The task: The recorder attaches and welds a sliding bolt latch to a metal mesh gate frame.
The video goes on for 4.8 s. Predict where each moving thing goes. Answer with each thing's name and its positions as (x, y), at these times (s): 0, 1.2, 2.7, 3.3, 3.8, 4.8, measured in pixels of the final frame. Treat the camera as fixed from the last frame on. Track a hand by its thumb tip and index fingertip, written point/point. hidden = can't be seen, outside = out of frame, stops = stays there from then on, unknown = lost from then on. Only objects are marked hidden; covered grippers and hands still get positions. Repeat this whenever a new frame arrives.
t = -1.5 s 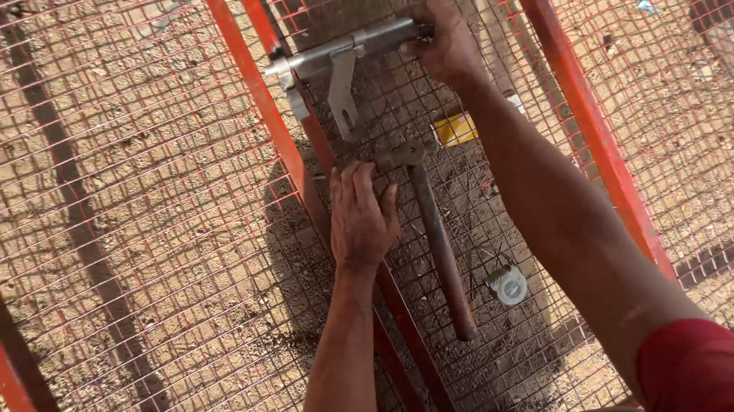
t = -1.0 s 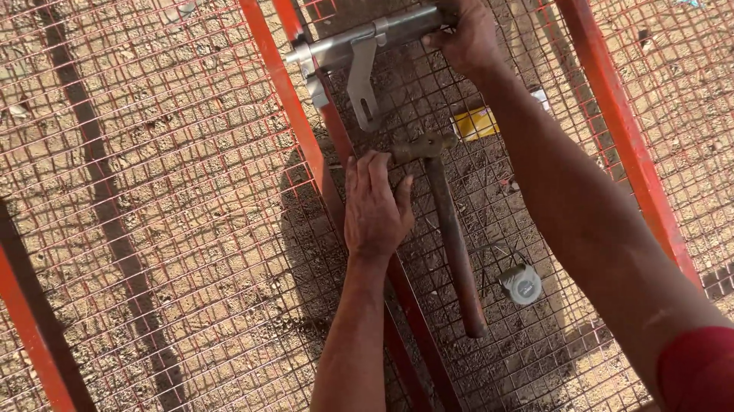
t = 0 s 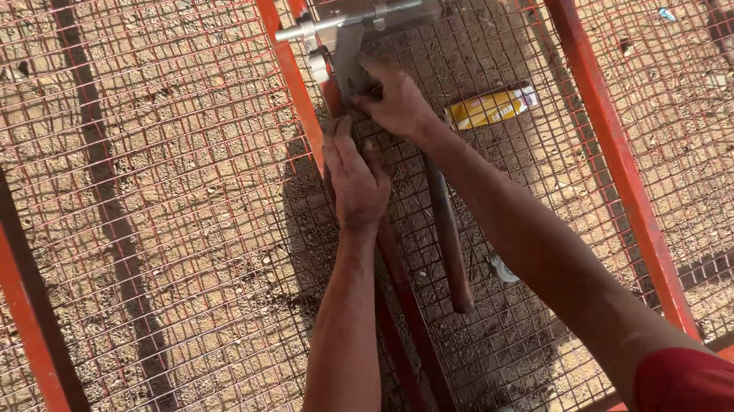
steel sliding bolt latch: (351, 25) (336, 29) (336, 37) (331, 32) stops
small steel bolt keeper: (319, 69) (298, 66) (261, 45) (268, 47) stops
left hand: (366, 142)/(347, 116) (305, 67)/(285, 60) (262, 42)/(269, 34) (254, 69)/(234, 36) (339, 112)/(324, 85) (348, 107)/(324, 84)
right hand: (353, 100)/(358, 50) (348, 99)/(343, 68) (348, 100)/(343, 68) (347, 101)/(342, 70) (345, 101)/(337, 69) (392, 30)/(400, 9)

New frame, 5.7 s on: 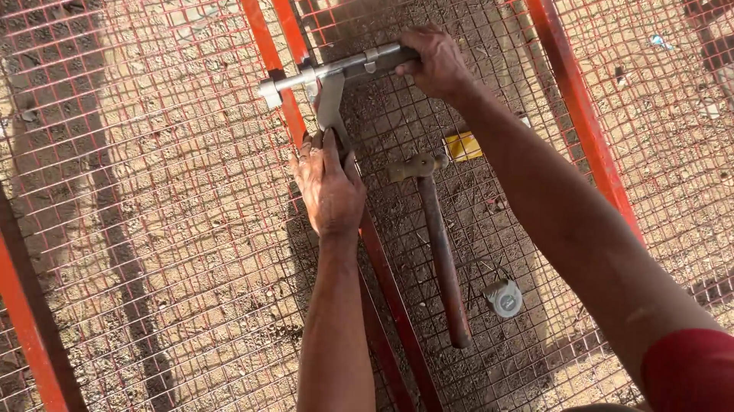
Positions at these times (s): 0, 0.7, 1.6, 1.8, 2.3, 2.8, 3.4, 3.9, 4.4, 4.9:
left hand: (350, 153)/(325, 131) (348, 153)/(324, 133) (348, 154)/(327, 132) (347, 154)/(325, 132) (348, 151)/(321, 127) (341, 152)/(302, 131) (336, 140)/(292, 117) (328, 165)/(303, 146) (306, 275)/(293, 268) (329, 279)/(321, 274)
right hand: (395, 65)/(395, 50) (373, 85)/(367, 51) (423, 64)/(420, 24) (425, 57)/(421, 19) (423, 59)/(424, 21) (444, 99)/(470, 40) (481, 253)/(502, 209) (487, 249)/(503, 208) (493, 253)/(501, 213) (489, 256)/(496, 218)

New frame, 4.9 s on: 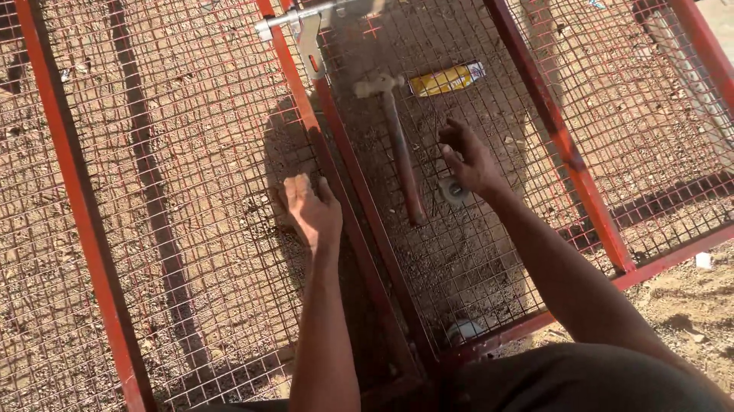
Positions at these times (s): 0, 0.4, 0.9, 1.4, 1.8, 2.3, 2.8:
steel sliding bolt latch: (311, 15) (311, 15) (311, 15) (311, 15) (332, 9) (328, 15) (325, 18)
left hand: (317, 177)/(311, 177) (359, 182)/(351, 168) (367, 169)/(356, 155) (343, 85)/(333, 57) (315, 19)/(311, 16) (312, 5)/(306, 3) (319, 16)/(312, 8)
right hand: (443, 148)/(450, 120) (445, 146)/(449, 123) (446, 149)/(449, 126) (451, 147)/(452, 123) (454, 144)/(455, 121) (454, 144)/(454, 122) (455, 102)/(449, 92)

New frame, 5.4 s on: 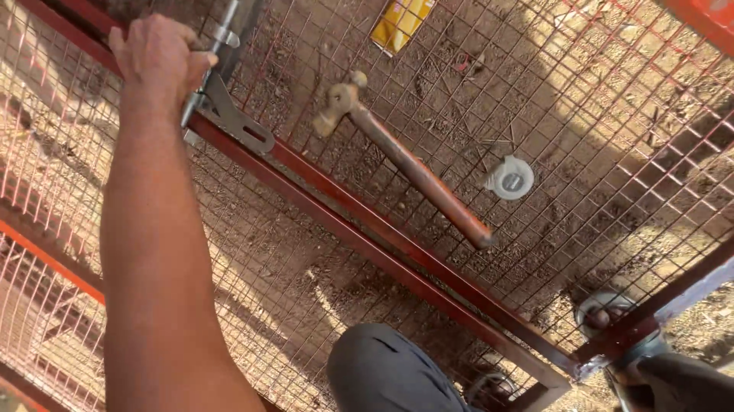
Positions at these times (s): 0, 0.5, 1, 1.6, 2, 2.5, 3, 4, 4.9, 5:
steel sliding bolt latch: (213, 71) (206, 86) (206, 69) (167, 106) (158, 102) (154, 103) (154, 100) (153, 104) (171, 100) (166, 92)
red welding electrode holder with rod: hidden hidden hidden (365, 214) (339, 191) (322, 163) (319, 134) (322, 125) (360, 162) (354, 166)
left hand: (214, 62)/(203, 57) (198, 62)/(181, 58) (141, 21)/(170, 43) (175, 96)/(157, 92) (156, 94)/(139, 79) (151, 89)/(138, 78) (156, 87)/(141, 82) (146, 86)/(141, 84) (152, 81)/(149, 80) (149, 86)/(146, 87)

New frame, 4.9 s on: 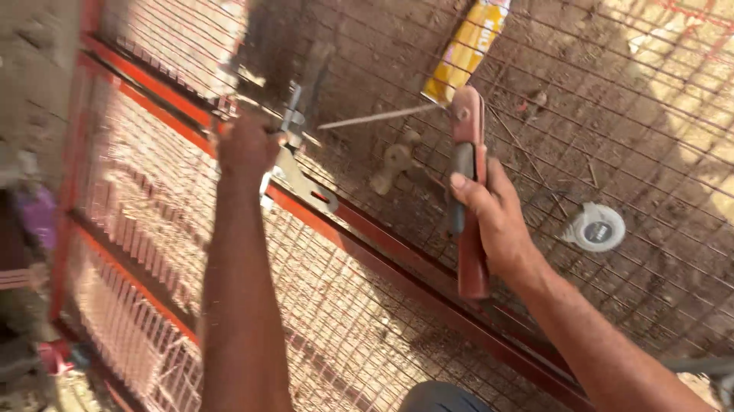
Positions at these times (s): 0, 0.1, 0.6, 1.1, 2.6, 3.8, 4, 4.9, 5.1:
red welding electrode holder with rod: (469, 183) (463, 187) (457, 191) (451, 194) (450, 187) (416, 200) (416, 202) (424, 190) (429, 182)
right hand: (457, 182)/(456, 166) (453, 189)/(456, 172) (435, 204)/(453, 176) (427, 209)/(444, 183) (426, 201)/(443, 181) (393, 217)/(410, 193) (393, 214)/(408, 189) (403, 199)/(418, 184) (412, 192)/(427, 176)

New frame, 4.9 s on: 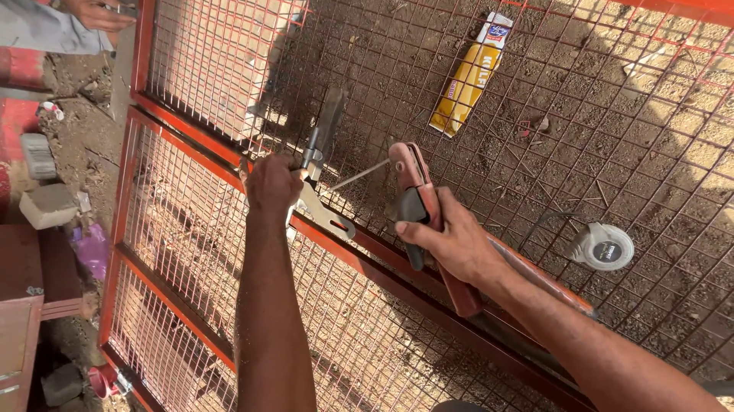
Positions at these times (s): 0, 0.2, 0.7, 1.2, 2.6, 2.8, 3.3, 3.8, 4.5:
red welding electrode holder with rod: (425, 217) (430, 210) (435, 203) (437, 204) (423, 225) (418, 224) (411, 225) (431, 229) (417, 225)
right hand: (405, 228)/(422, 212) (413, 221)/(430, 203) (416, 216)/(428, 199) (418, 216)/(432, 201) (400, 249)/(420, 215) (395, 250)/(414, 217) (390, 253)/(412, 215) (404, 254)/(428, 216) (392, 255)/(416, 202)

